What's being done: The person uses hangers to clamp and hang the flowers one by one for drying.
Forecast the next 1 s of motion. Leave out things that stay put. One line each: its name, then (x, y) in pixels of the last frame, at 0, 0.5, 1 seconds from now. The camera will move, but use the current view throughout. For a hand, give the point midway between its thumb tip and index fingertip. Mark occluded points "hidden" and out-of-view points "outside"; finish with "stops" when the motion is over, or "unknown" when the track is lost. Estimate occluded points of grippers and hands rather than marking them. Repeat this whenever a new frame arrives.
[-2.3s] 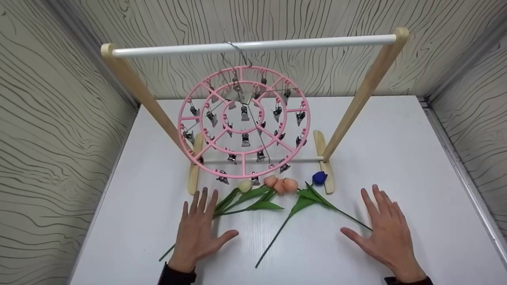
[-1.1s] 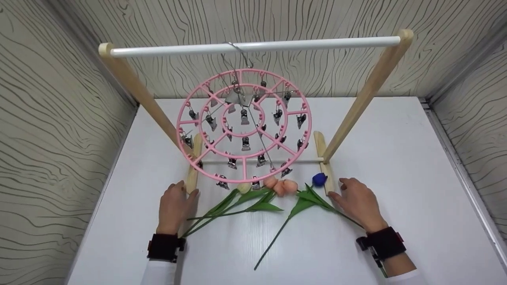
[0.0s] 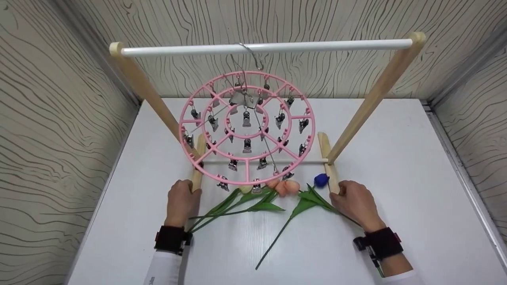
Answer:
wooden rack with white top rail: (268, 48) (281, 49) (296, 51)
round pink clip hanger: (247, 125) (258, 129) (266, 130)
left hand: (205, 198) (210, 201) (215, 203)
right hand: (340, 203) (346, 202) (353, 203)

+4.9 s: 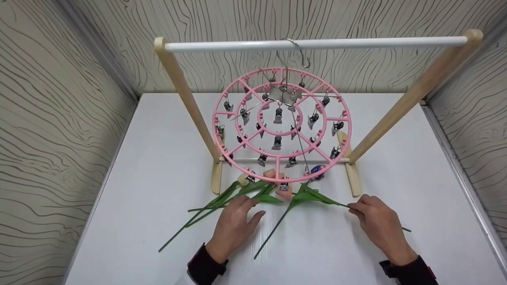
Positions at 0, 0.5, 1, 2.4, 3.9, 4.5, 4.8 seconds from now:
peach tulip: (329, 202) (311, 206) (295, 209) (276, 211) (267, 198) stops
left hand: (269, 215) (286, 217) (291, 218) (271, 221) (272, 213) (276, 214) (278, 214)
right hand: (356, 217) (338, 220) (325, 222) (306, 225) (280, 193) (286, 193) (286, 195)

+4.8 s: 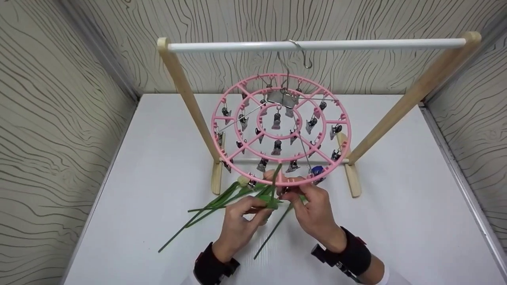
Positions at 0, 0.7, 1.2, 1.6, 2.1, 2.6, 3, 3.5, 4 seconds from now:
peach tulip: (271, 199) (275, 201) (276, 201) (274, 201) (269, 200) (260, 197) (254, 194) (245, 188) (243, 189)
blue tulip: (291, 207) (291, 207) (291, 207) (291, 207) (291, 207) (291, 207) (291, 207) (294, 203) (302, 201)
left hand: (278, 214) (280, 216) (283, 215) (282, 214) (277, 213) (268, 209) (261, 205) (252, 199) (249, 199)
right hand: (286, 195) (288, 197) (286, 198) (283, 198) (284, 199) (287, 220) (294, 216) (303, 207) (304, 202)

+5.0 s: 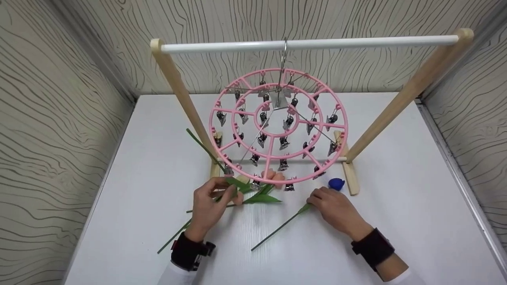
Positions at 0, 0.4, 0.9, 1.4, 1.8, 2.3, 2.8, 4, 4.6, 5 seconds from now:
peach tulip: (232, 180) (234, 183) (222, 177) (207, 177) stops
blue tulip: (304, 208) (309, 211) (305, 219) (292, 217) (284, 216) (278, 215) (275, 214) (267, 207) stops
left hand: (240, 191) (241, 192) (241, 202) (257, 215) (268, 217) (280, 225) (280, 225) (273, 219) stops
right hand: (315, 211) (319, 216) (316, 227) (299, 227) (291, 229) (284, 228) (284, 229) (285, 191) (280, 194) (277, 199)

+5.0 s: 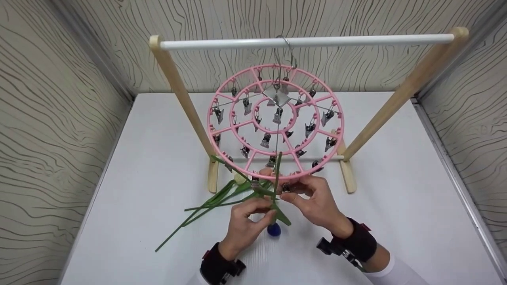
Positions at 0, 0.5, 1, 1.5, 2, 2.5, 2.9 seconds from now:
blue tulip: (274, 205) (272, 204) (273, 203) (275, 201) (271, 199) (258, 196) (246, 193)
left hand: (282, 215) (279, 214) (280, 212) (282, 210) (277, 208) (264, 206) (253, 201)
right hand: (286, 196) (282, 197) (281, 195) (281, 193) (280, 193) (284, 206) (280, 208)

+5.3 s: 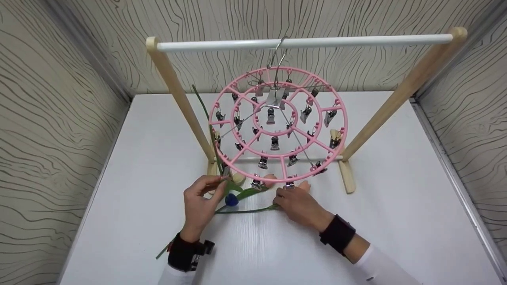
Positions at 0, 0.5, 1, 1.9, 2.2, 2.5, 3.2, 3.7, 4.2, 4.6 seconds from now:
peach tulip: (274, 207) (295, 206) (311, 207) (307, 207) (297, 209) (290, 211) (286, 211) (280, 210) (274, 206) (271, 207)
left hand: (232, 188) (232, 187) (232, 187) (249, 201) (265, 211) (275, 217) (288, 217) (282, 215) (275, 210) (273, 211)
right hand: (282, 212) (305, 210) (321, 213) (313, 217) (304, 218) (297, 220) (292, 220) (299, 215) (296, 208) (290, 191)

